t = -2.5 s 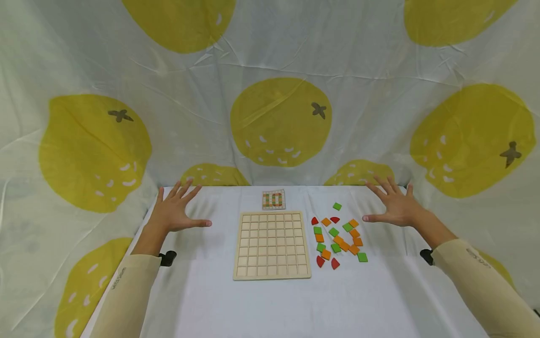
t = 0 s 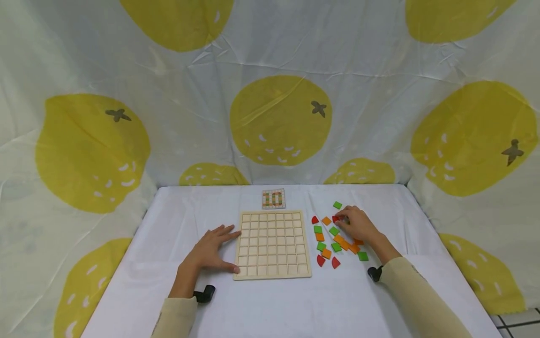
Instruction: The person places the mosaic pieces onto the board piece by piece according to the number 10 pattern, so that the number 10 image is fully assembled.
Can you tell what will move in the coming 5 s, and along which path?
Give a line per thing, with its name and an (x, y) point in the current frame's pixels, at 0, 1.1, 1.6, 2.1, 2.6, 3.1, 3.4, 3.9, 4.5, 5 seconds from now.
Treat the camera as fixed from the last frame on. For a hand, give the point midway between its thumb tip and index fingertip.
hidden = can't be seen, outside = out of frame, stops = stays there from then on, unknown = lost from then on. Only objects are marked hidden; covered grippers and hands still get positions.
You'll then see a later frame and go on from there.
red quarter-circle tile: (336, 219) (301, 220) (290, 222) stops
right hand: (330, 221) (294, 223) (283, 224) (282, 224) (291, 221) (313, 219) (332, 220) (352, 224) stops

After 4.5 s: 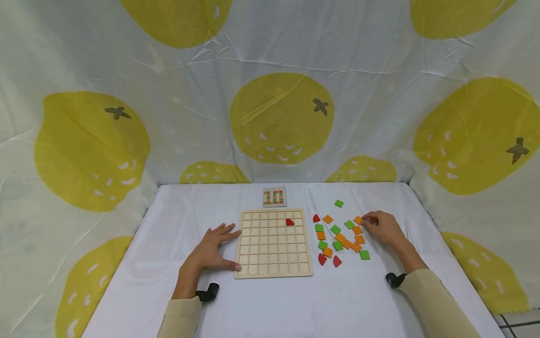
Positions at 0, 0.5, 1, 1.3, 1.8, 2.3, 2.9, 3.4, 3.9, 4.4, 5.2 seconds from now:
orange square tile: (359, 220) (358, 221) (357, 221) (355, 219) (337, 213) (311, 211) (285, 219) (281, 223) stops
right hand: (358, 221) (355, 221) (354, 223) (352, 221) (334, 216) (307, 213) (281, 221) (276, 225) (276, 223) (293, 219) (311, 218)

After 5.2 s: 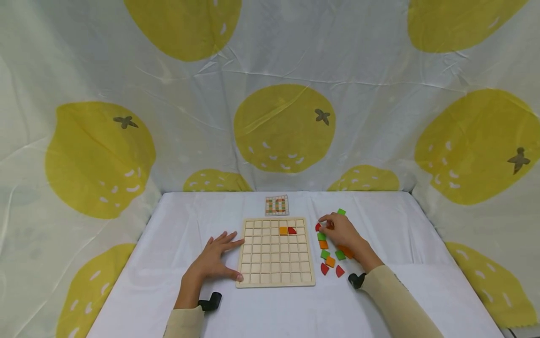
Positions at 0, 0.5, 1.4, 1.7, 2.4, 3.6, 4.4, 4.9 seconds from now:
red quarter-circle tile: (318, 227) (318, 228) (311, 225) (300, 224) (275, 229) stops
right hand: (313, 226) (312, 229) (305, 227) (293, 226) (269, 231) (286, 226) (332, 214) (337, 214)

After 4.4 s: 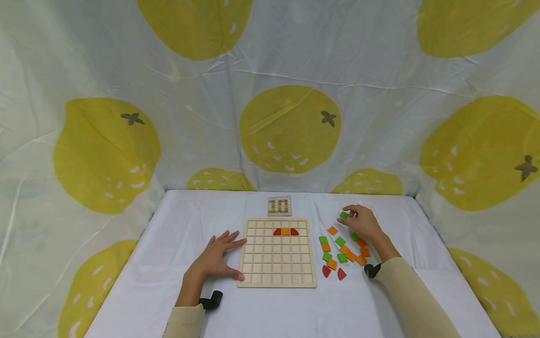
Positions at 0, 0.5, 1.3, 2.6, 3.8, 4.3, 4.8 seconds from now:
green square tile: (344, 215) (344, 215) (345, 217) (299, 235) (295, 240) stops
right hand: (335, 216) (340, 216) (341, 218) (294, 237) (297, 237) (321, 235) (340, 239)

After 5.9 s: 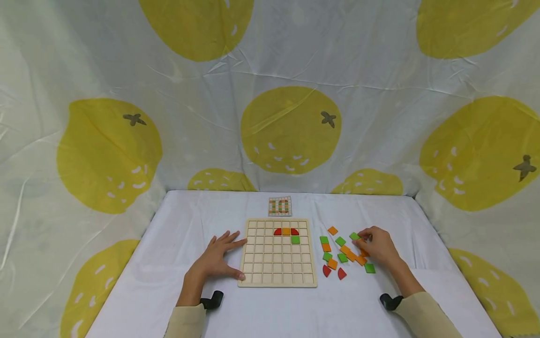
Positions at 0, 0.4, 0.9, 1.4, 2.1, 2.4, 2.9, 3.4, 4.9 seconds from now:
green square tile: (354, 237) (351, 234) (333, 228) (304, 230) (280, 239) stops
right hand: (352, 241) (347, 236) (330, 231) (300, 233) (276, 239) (273, 240) (273, 241) (278, 239) (350, 242)

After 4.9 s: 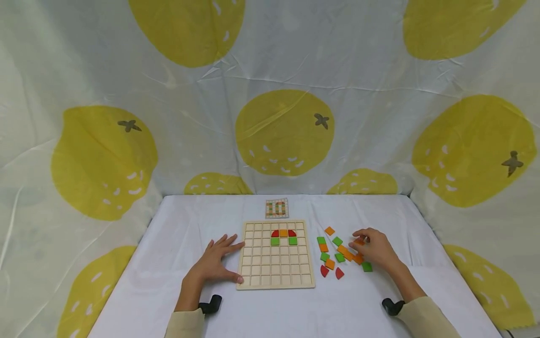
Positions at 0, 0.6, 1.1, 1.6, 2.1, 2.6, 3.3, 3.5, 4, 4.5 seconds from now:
orange square tile: (359, 241) (360, 241) (360, 242) (354, 240) (335, 237) (313, 239) (294, 247) stops
right hand: (346, 242) (357, 246) (357, 246) (351, 243) (331, 240) (309, 242) (290, 248) (289, 249) (288, 250) (297, 245)

